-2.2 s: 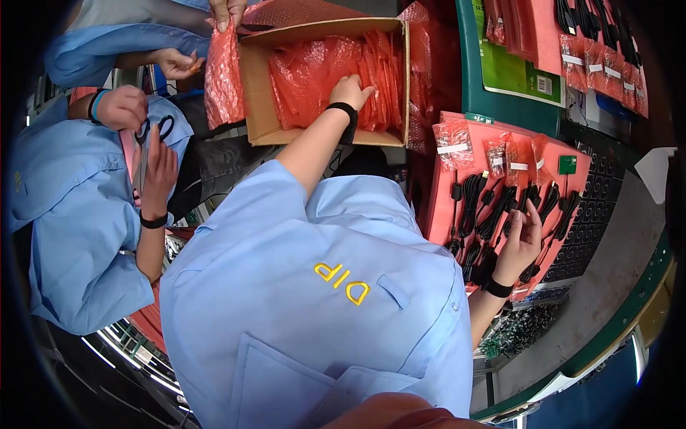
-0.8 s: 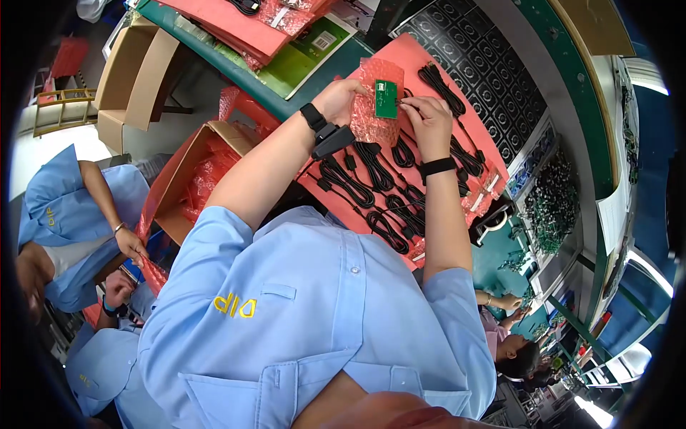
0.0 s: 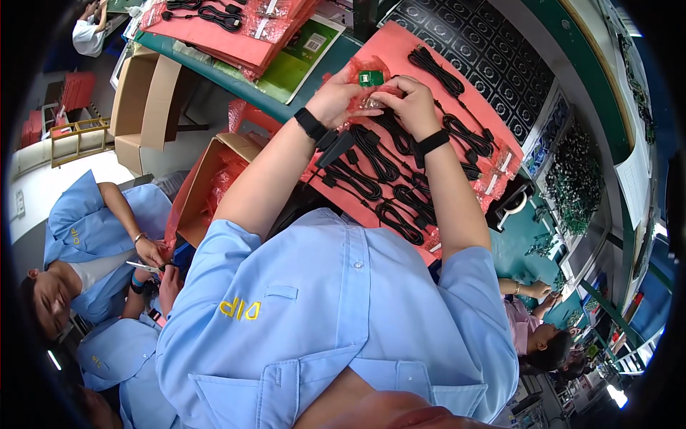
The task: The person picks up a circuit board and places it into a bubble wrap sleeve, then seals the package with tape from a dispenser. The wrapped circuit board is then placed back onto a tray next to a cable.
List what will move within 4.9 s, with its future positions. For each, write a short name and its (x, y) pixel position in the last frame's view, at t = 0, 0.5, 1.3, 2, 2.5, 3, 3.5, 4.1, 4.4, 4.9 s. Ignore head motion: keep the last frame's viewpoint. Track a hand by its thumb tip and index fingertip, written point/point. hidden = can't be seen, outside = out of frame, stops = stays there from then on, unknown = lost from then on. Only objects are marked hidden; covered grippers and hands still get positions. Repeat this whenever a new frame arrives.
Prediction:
pink bubble wrap sleeve: (366, 88) (365, 96) (365, 96) (354, 79) (333, 66) (345, 82) (381, 102) (379, 104) (374, 102) (353, 100)
strip of white tape: hidden hidden hidden hidden hidden (491, 213) (384, 106) (376, 101) (369, 98) (355, 99)
left hand: (368, 83)/(375, 70) (371, 94)/(378, 78) (363, 88)/(375, 76) (364, 76)/(369, 70) (352, 69)/(357, 67) (361, 85)/(365, 79) (380, 115)/(382, 101) (373, 86)/(382, 94) (369, 76)/(380, 90) (322, 72)/(312, 74)
right hand: (376, 107)/(378, 83) (384, 89)/(379, 74) (394, 100)/(388, 92) (503, 159)/(504, 151) (503, 203)/(496, 201) (491, 226)/(491, 223) (389, 120)/(415, 96) (375, 120)/(391, 99) (375, 129)/(393, 97) (490, 234)/(492, 227)

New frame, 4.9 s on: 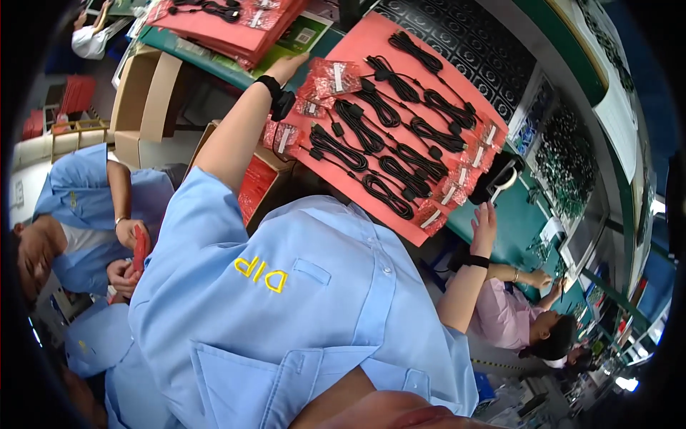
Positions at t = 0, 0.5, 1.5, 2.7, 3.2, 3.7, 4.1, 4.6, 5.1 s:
pink bubble wrap sleeve: (337, 78) (335, 77) (232, 70) outside outside hidden hidden hidden hidden
strip of white tape: (339, 77) (336, 76) (231, 71) outside outside hidden hidden hidden hidden
pink foam tray with cables: (392, 127) (393, 131) (355, 124) outside outside stops
left hand: (306, 52)/(299, 58) (325, 77)/(309, 71) (216, 81)/(219, 81) outside outside (138, 25)/(136, 26) (291, 138)/(280, 130) (330, 199)/(326, 193) (256, 185)/(254, 190)
right hand: (483, 200)/(484, 196) (467, 184)/(464, 178) (475, 173)/(476, 146) outside outside (276, 6)/(267, 13) (426, 104)/(389, 82) (530, 203)/(507, 177) (473, 177)/(454, 158)

